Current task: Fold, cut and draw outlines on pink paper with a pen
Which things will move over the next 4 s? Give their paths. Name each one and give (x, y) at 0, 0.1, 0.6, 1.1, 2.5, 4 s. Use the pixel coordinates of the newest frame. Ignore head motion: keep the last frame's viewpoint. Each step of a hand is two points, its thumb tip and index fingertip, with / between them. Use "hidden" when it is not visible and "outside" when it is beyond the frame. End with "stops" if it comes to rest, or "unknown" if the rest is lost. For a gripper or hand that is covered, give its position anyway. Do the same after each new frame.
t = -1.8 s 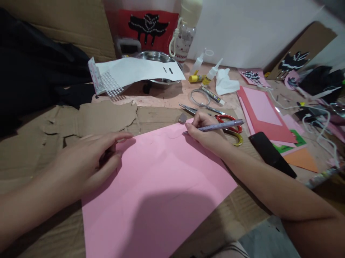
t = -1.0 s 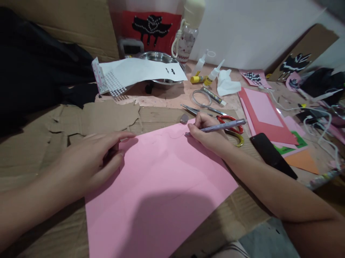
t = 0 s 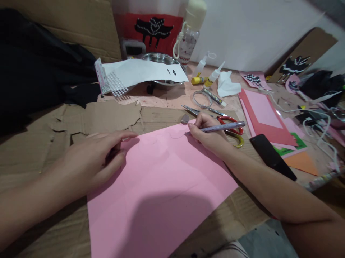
purple pen: (217, 128) (217, 128) (217, 128) (217, 128) (212, 134) (200, 157)
small gray eraser: (185, 120) (185, 120) (185, 120) (185, 120) (187, 118) (183, 143)
smaller pink paper with sketched outline: (172, 176) (172, 176) (173, 178) (173, 178) (159, 172) (153, 177)
left hand: (124, 148)/(132, 142) (124, 148)/(132, 142) (126, 148)/(134, 140) (125, 148)/(135, 141) (114, 176)/(133, 165) (168, 197)/(183, 176)
right hand: (186, 124)/(198, 130) (187, 124)/(198, 131) (187, 125)/(199, 131) (188, 129)/(200, 133) (192, 114)/(184, 112) (183, 146)/(185, 152)

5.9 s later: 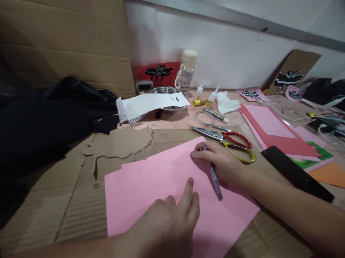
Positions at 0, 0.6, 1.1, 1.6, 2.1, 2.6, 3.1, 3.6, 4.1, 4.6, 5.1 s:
smaller pink paper with sketched outline: (168, 195) (167, 196) (165, 198) (161, 201) stops
left hand: (191, 225)/(194, 193) (195, 217)/(193, 194) (187, 213)/(196, 195) (187, 217)/(198, 196) (184, 217)/(196, 197) (186, 217)/(198, 196) (186, 219)/(199, 197) (184, 222)/(198, 199) (187, 217)/(198, 198) stops

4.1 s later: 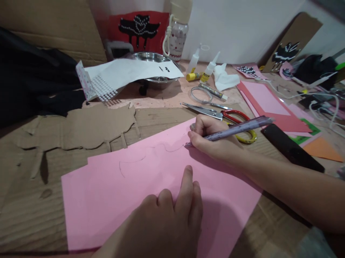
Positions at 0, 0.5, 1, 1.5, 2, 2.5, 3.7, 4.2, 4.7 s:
purple pen: (229, 133) (229, 133) (229, 134) (230, 137) (229, 140) (224, 118) (225, 139) (230, 133) (241, 133)
smaller pink paper with sketched outline: (152, 196) (152, 196) (153, 196) (153, 195) (153, 196) (154, 195) (157, 192) (164, 192) (172, 192)
left hand: (184, 211)/(196, 187) (183, 212)/(195, 187) (185, 212)/(196, 186) (185, 212)/(196, 186) (185, 212)/(196, 186) (187, 211)/(194, 185) (188, 211)/(191, 181) unknown
right hand: (186, 134)/(200, 140) (186, 135)/(202, 141) (186, 139)/(203, 144) (186, 142)/(203, 146) (185, 146)/(201, 149) (194, 120)/(210, 125) (182, 144)/(203, 146) (186, 130)/(197, 143) (192, 128)/(203, 132)

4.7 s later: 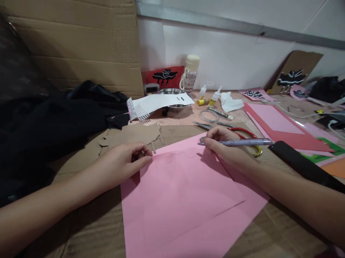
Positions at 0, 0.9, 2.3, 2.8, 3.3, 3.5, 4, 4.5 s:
purple pen: (235, 143) (197, 136) (197, 138) (198, 138) (198, 137) (197, 138) (198, 137) (200, 135)
smaller pink paper with sketched outline: (186, 186) (183, 192) (182, 194) stops
left hand: (155, 157)/(150, 161) (154, 156)/(156, 153) stops
right hand: (200, 139)/(209, 142) (173, 147)/(185, 145) (170, 148)/(183, 147) (171, 148)/(184, 147) (173, 148)/(185, 146) (171, 149)/(183, 146) (176, 149)/(186, 146) (179, 149)/(188, 145)

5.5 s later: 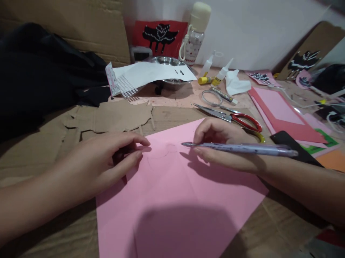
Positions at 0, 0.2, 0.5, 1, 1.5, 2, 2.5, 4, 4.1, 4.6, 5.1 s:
purple pen: (238, 148) (243, 160) (237, 157) (231, 156) (230, 155) (228, 155) (229, 155) (230, 156) (231, 156) (233, 156) (234, 155)
right hand: (188, 151)/(197, 145) (189, 155)/(204, 153) (185, 153)/(201, 151) (182, 154)/(196, 154) (182, 153)/(198, 153) (182, 152)/(197, 153) (182, 152)/(197, 153) (183, 152)/(198, 153) (185, 151)/(199, 152) (188, 150)/(201, 151) (189, 148)/(202, 151)

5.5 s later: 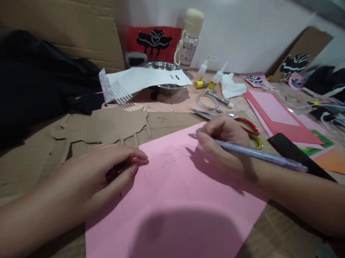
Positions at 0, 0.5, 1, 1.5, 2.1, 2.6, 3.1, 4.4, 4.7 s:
purple pen: (246, 151) (220, 138) (203, 175) (202, 173) (214, 167) (218, 163) (214, 163) (216, 141) (239, 134)
small gray eraser: (200, 131) (203, 130) (176, 159) (173, 158) (178, 159) (180, 157) (178, 155) hidden hidden
smaller pink paper with sketched outline: (166, 203) (173, 198) (172, 203) (170, 206) (170, 205) (170, 205) (169, 206) (171, 192) hidden
right hand: (195, 134)/(205, 139) (198, 134)/(201, 131) (179, 160)/(173, 162) (177, 160)/(171, 159) (182, 159)/(179, 158) (184, 157)/(179, 159) (182, 154)/(180, 157) (193, 124)/(192, 126) (202, 116)/(196, 127)

